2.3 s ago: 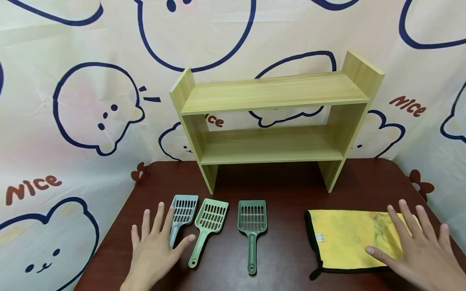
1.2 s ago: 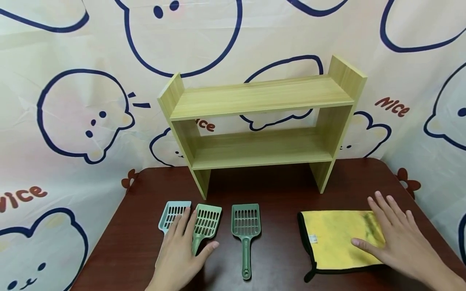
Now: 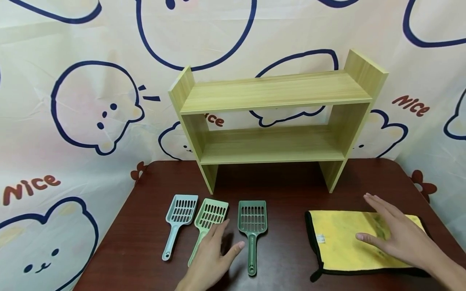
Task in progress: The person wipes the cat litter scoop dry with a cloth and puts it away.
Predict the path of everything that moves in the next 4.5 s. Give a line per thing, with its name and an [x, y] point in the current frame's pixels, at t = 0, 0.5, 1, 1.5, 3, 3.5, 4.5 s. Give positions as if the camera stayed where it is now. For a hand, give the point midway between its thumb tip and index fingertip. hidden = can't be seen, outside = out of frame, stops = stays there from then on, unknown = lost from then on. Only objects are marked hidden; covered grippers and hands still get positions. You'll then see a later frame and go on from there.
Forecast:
yellow cloth with black trim: [368, 241] [368, 241] [368, 241] [368, 241] [371, 242] [366, 243] [351, 233]
left hand: [232, 230] [238, 234] [242, 238] [245, 242] [239, 244] [240, 242] [233, 242]
right hand: [355, 214] [361, 213] [362, 214] [363, 217] [365, 221] [369, 221] [368, 215]

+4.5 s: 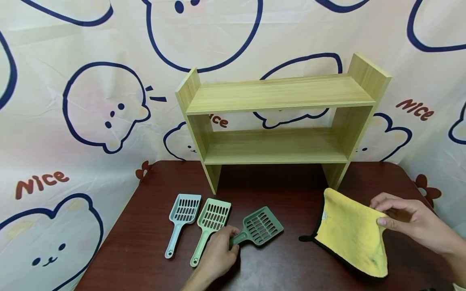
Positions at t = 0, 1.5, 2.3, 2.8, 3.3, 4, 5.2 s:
dark green litter scoop: [254, 231] [255, 218] [257, 202] [264, 198] [261, 200] [263, 202] [274, 207]
yellow cloth with black trim: [353, 234] [346, 220] [345, 204] [342, 207] [341, 210] [344, 214] [320, 214]
left hand: [235, 241] [235, 228] [238, 210] [244, 206] [243, 207] [245, 209] [258, 216]
right hand: [370, 218] [355, 197] [349, 180] [343, 181] [340, 181] [344, 182] [319, 186]

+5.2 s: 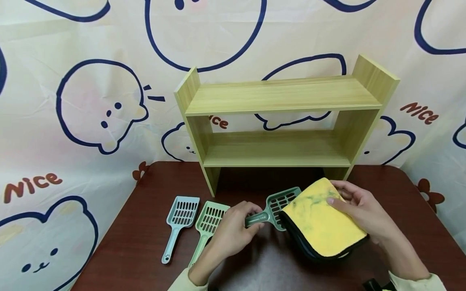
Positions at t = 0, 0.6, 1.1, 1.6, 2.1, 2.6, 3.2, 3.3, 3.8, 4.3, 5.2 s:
yellow cloth with black trim: [323, 220] [312, 219] [307, 221] [304, 229] [309, 224] [320, 216] [312, 223] [310, 227] [307, 231] [320, 218] [317, 214]
left hand: [258, 220] [260, 222] [260, 222] [268, 223] [264, 222] [258, 219] [263, 223] [265, 224] [268, 225] [258, 218] [263, 214]
right hand: [322, 191] [307, 192] [298, 195] [288, 202] [302, 197] [320, 191] [302, 199] [298, 201] [294, 204] [318, 193] [311, 189]

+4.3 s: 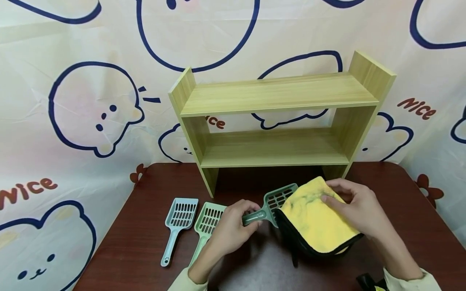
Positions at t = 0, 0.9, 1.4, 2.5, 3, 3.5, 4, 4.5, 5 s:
dark green litter scoop: [272, 209] [277, 206] [286, 204] [274, 210] [263, 202] [257, 202] [255, 201] [260, 201] [271, 201]
yellow cloth with black trim: [319, 217] [316, 213] [312, 214] [310, 219] [318, 211] [332, 206] [339, 204] [331, 205] [317, 205]
left hand: [256, 218] [262, 214] [274, 211] [259, 218] [248, 210] [240, 210] [237, 209] [242, 210] [252, 209]
right hand: [316, 191] [310, 188] [299, 189] [302, 194] [314, 188] [333, 184] [339, 182] [331, 180] [313, 181]

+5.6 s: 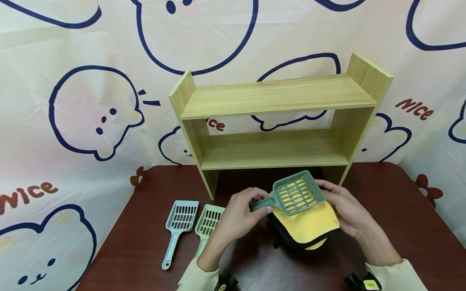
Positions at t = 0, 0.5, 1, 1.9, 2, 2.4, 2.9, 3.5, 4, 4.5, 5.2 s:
dark green litter scoop: [286, 197] [284, 198] [275, 201] [286, 196] [286, 196] [283, 200] [277, 203] [281, 200] [286, 197] [285, 198] [277, 205]
yellow cloth with black trim: [306, 213] [313, 211] [327, 207] [302, 214] [302, 215] [307, 215] [320, 212] [308, 214] hidden hidden [317, 209]
left hand: [266, 204] [265, 205] [256, 208] [266, 203] [266, 203] [264, 207] [259, 210] [262, 207] [267, 204] [266, 205] [259, 212]
right hand: [307, 186] [314, 184] [329, 183] [304, 187] [303, 188] [308, 188] [320, 187] [308, 187] unknown

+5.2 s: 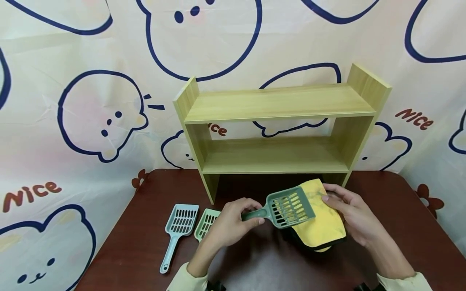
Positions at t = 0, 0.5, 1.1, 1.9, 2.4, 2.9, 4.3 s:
dark green litter scoop: [277, 210] [269, 215] [274, 219] [274, 218] [279, 219] [286, 219] [276, 216]
yellow cloth with black trim: [317, 215] [320, 210] [312, 208] [310, 208] [304, 211] [294, 214] [311, 210]
left hand: [259, 217] [251, 223] [255, 225] [255, 225] [259, 225] [264, 224] [257, 222]
right hand: [314, 192] [322, 190] [315, 189] [314, 188] [307, 191] [297, 196] [315, 190]

